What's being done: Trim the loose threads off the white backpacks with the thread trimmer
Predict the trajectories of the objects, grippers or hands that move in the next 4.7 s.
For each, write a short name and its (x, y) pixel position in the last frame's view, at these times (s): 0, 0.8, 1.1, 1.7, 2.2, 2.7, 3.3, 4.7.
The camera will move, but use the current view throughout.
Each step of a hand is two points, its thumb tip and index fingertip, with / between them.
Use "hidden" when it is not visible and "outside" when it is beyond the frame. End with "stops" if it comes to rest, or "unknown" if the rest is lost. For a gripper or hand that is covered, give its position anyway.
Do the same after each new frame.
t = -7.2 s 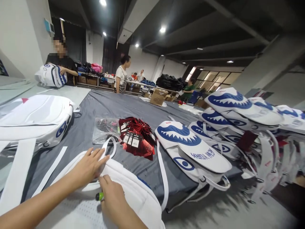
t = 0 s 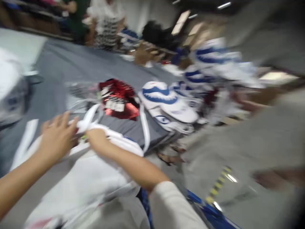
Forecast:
green thread trimmer: (84, 137) (95, 160) (95, 154) (91, 140) (85, 145) (84, 146) (85, 147) (76, 151)
white shark backpack: (86, 172) (90, 164) (90, 163) (84, 165) (81, 164) (84, 166) (83, 166) (88, 167)
left hand: (75, 136)/(77, 121) (78, 138)/(77, 119) (75, 137)/(77, 119) (71, 138)/(76, 118) (70, 136)/(76, 119) (71, 135)/(76, 119) (70, 136)/(76, 119) (50, 146)/(59, 119)
right hand: (92, 137)/(95, 133) (96, 153)/(87, 156) (94, 146)/(84, 146) (83, 147)/(81, 142) (80, 147)/(77, 144) (77, 147)/(75, 145) (78, 147)/(76, 145) (71, 152)/(65, 148)

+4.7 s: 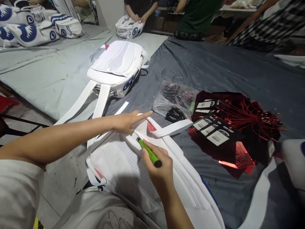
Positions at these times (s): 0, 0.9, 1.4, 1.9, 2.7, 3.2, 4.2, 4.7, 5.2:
green thread trimmer: (149, 153) (138, 141) (137, 141) (141, 143) (140, 142) (141, 142) (245, 161) (177, 117) (185, 119)
white shark backpack: (148, 175) (140, 166) (139, 164) (139, 166) (142, 167) (140, 168) (134, 161) (143, 157) (143, 159)
left hand: (132, 129)/(151, 112) (131, 127)/(147, 110) (130, 129)/(147, 111) (130, 129)/(147, 111) (131, 127)/(140, 110) (131, 127)/(140, 110) (138, 124)/(142, 110) (138, 123)/(141, 110) (135, 123)/(140, 110)
right hand: (145, 149)/(143, 141) (135, 139)/(133, 134) (135, 139)/(133, 134) (138, 142)/(136, 136) (136, 139)/(133, 134) (135, 139)/(132, 133) (222, 147)/(215, 140) (179, 118)/(176, 117) (181, 122)/(183, 121)

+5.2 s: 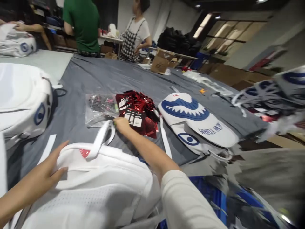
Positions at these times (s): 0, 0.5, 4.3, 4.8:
green thread trimmer: (115, 123) (135, 119) hidden (160, 173)
white shark backpack: (95, 191) (100, 202) (153, 130) (153, 130)
white shark backpack: (21, 102) (21, 102) (6, 104) outside
left hand: (66, 162)/(66, 142) (64, 169)/(66, 142) outside (44, 173)/(36, 170)
right hand: (114, 126)/(115, 124) (125, 121)/(127, 121) unknown

